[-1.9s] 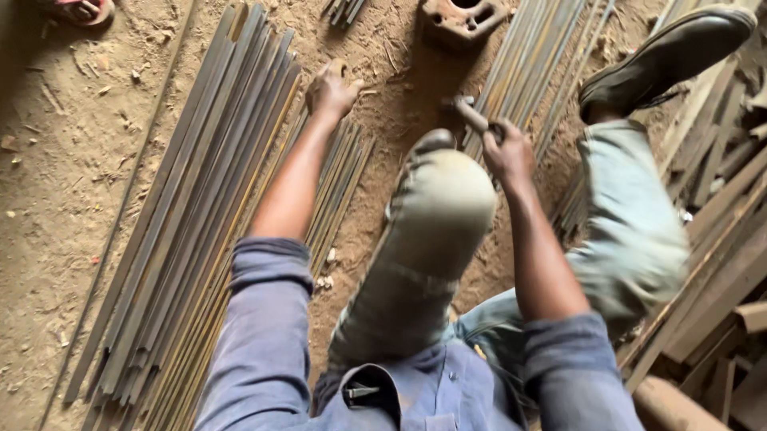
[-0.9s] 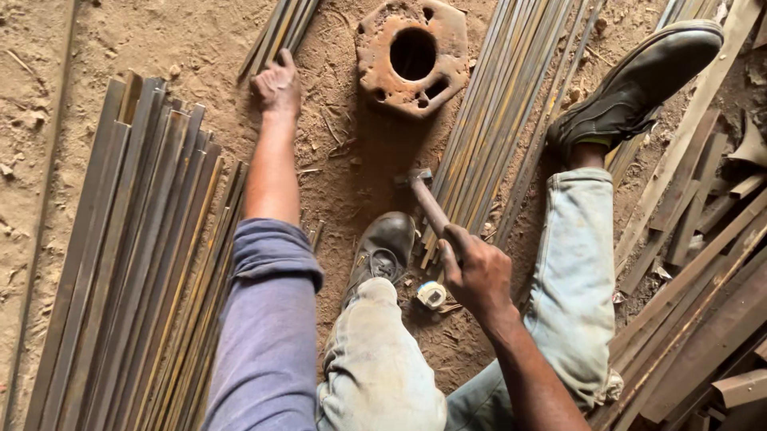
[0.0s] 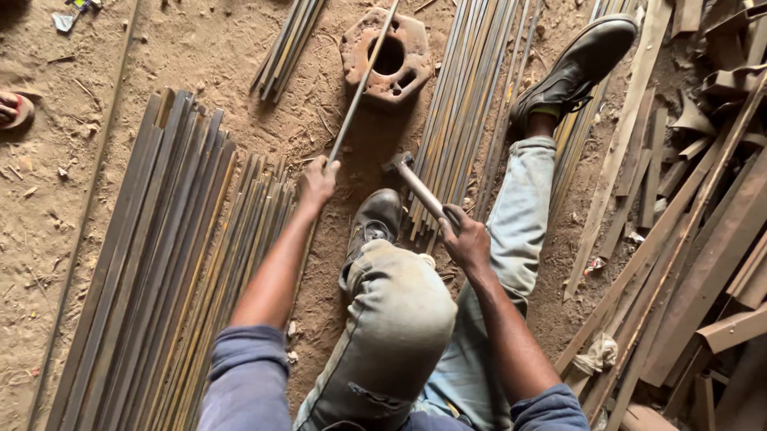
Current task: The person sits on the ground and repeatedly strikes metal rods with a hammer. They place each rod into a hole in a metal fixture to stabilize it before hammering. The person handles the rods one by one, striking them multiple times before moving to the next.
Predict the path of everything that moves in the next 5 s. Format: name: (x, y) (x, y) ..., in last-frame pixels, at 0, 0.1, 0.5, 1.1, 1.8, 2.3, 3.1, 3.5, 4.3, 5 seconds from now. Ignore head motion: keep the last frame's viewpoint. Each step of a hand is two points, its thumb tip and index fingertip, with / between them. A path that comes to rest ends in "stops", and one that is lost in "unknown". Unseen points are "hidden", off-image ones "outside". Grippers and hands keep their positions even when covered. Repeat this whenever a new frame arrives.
hammer with steel head: (422, 193) (422, 192) (431, 204) (416, 210) (407, 127) (404, 105) (410, 125) (407, 128) (410, 125) (434, 144)
thin square metal rod: (363, 84) (374, 80) (511, 12) (488, 5) (387, 24) (401, 32) (411, 34) (393, 56) (500, 22) (379, 116)
left hand: (339, 164)/(335, 169) (356, 155)/(357, 171) (506, 34)/(528, 65) (480, 37)/(494, 60) (368, 50)/(397, 55) (388, 82)/(401, 87) (397, 99)/(403, 109) (378, 104)/(384, 115) (496, 32)/(527, 43) (351, 213)/(354, 225)
right hand: (444, 220)/(446, 206) (444, 218)/(448, 205) (442, 223)/(445, 211) (425, 231)/(421, 231) (406, 164)/(415, 150) (393, 138)/(411, 131) (408, 166)/(414, 157) (400, 171)/(415, 172) (410, 198)/(408, 199) (433, 181)/(432, 198)

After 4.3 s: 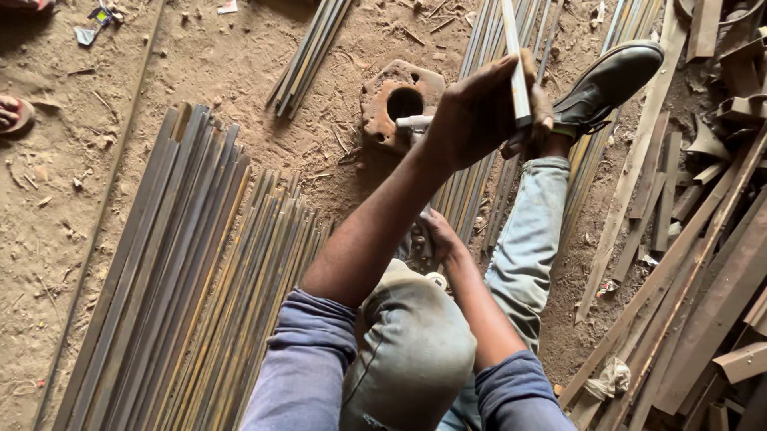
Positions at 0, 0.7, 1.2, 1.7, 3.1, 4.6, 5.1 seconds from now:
hammer with steel head: (418, 141) (442, 161) (503, 104) (446, 107) (442, 160) (447, 195) (475, 117)
thin square metal rod: (513, 48) (387, 131) (405, 88) (403, 103) (406, 108) (435, 107) (402, 115)
left hand: (509, 57)/(539, 69) (358, 226)/(360, 238) (380, 165)/(377, 161) (371, 190)/(367, 185) (377, 203)/(368, 197) (430, 131)/(438, 146) (376, 193)/(379, 206)
right hand: (417, 212)/(415, 214) (440, 197)/(439, 213) (488, 170)/(478, 166) (452, 151)/(447, 153) (447, 194)/(457, 194) (444, 194)/(447, 214) (473, 177)/(459, 184)

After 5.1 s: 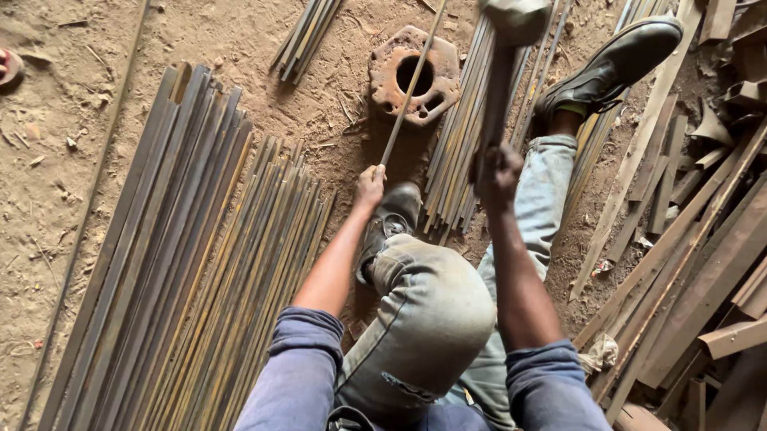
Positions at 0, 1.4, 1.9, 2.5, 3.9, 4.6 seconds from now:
hammer with steel head: (500, 90) (455, 132) (445, 118) (462, 135) (454, 101) (450, 118)
thin square metal rod: (413, 84) (400, 116) (540, 113) (435, 117) (390, 153) (498, 93)
left hand: (381, 166)/(382, 179) (364, 207)/(366, 217) (528, 93)/(564, 112) (411, 162)/(422, 184) (337, 282)/(340, 286) (476, 133)/(507, 104)
right hand: (493, 154)/(475, 161) (463, 166)/(463, 177) (451, 183)/(460, 175) (471, 176)/(462, 193) (459, 144)/(458, 158) (459, 174)/(468, 174)

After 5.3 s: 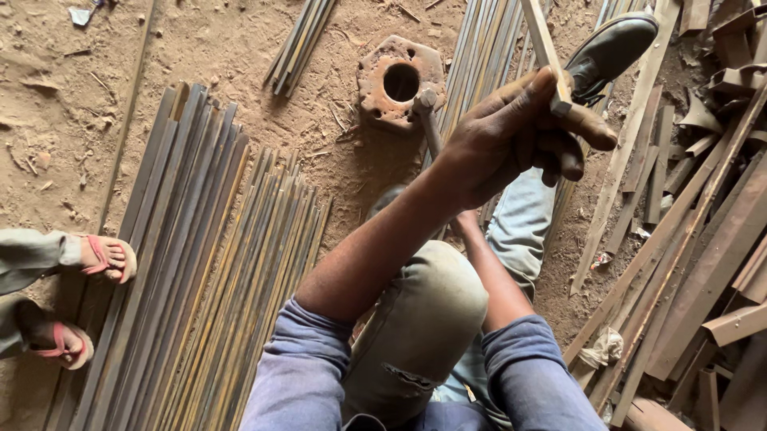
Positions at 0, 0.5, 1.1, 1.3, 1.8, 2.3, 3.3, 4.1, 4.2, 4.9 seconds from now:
hammer with steel head: (433, 138) (462, 130) (427, 106) (464, 69) (436, 93) (452, 132) (448, 110) (460, 135) (468, 120) (458, 116)
thin square metal rod: (544, 46) (397, 108) (392, 112) (392, 115) (379, 138) (422, 123) (529, 91) (397, 96) (394, 104) (378, 155)
left hand: (529, 76)/(559, 108) (372, 180)/(376, 192) (365, 192)/(368, 201) (365, 199)/(367, 207) (346, 236)/(347, 239) (413, 183)/(420, 191) (511, 89)/(536, 108) (370, 170)/(372, 177) (360, 191)/(361, 199) (328, 281)/(326, 275)
right hand: (445, 192)/(451, 184) (472, 170)/(458, 197) (442, 136)/(442, 157) (469, 113)/(457, 130) (439, 142)/(442, 162) (451, 167)/(455, 188) (454, 187)/(461, 186) (465, 172)/(460, 198) (475, 168)/(466, 190) (453, 153)/(453, 172)

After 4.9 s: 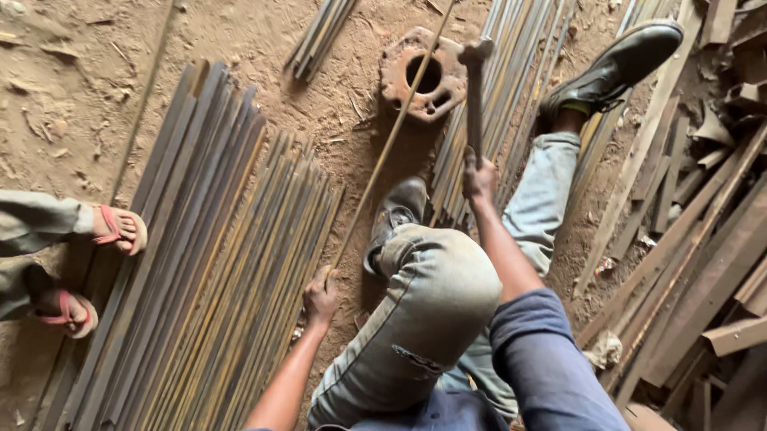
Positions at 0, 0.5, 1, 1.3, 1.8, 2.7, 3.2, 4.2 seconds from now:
hammer with steel head: (475, 105) (463, 129) (454, 108) (454, 110) (469, 160) (468, 80) (454, 134) (465, 161)
thin square metal rod: (389, 141) (432, 116) (594, 113) (602, 111) (528, 99) (390, 132) (391, 158) (499, 155)
left hand: (331, 267)/(330, 262) (437, 118)/(441, 110) (565, 42)/(605, 58) (578, 23)/(600, 77) (510, 35)/(539, 64) (343, 251)/(343, 254) (381, 189)/(381, 203) (497, 60)/(527, 75)
right hand: (467, 144)/(465, 164) (463, 166)/(468, 181) (464, 171)/(468, 184) (463, 167)/(465, 187) (465, 172)/(464, 190) (464, 121)/(459, 137) (459, 164)/(462, 186) (469, 169)/(463, 196)

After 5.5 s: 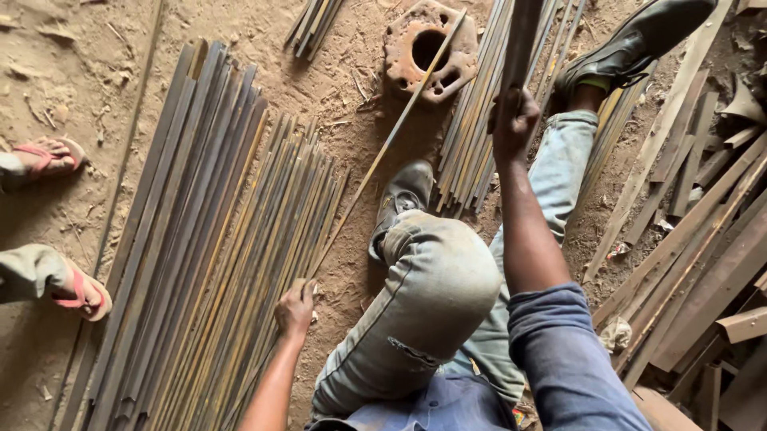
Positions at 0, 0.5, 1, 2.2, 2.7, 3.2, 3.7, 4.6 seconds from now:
hammer with steel head: (519, 48) (481, 94) (483, 89) (476, 71) (476, 96) (483, 107) (512, 84) (467, 64)
thin square metal rod: (372, 170) (341, 100) outside (584, 123) (645, 119) (537, 98) (399, 112) (388, 143)
left hand: (311, 283)/(306, 287) (313, 251)/(316, 258) outside (576, 84)/(607, 61) (610, 55)/(645, 78) (522, 47)/(568, 68) (364, 196)/(371, 204) (329, 263)/(334, 277)
right hand: (511, 93)/(496, 106) (481, 130)/(476, 157) (486, 124)/(481, 151) (487, 148)/(487, 170) (483, 152)/(490, 140) (485, 155)/(480, 172) (505, 144)/(491, 157) (473, 111)/(470, 129)

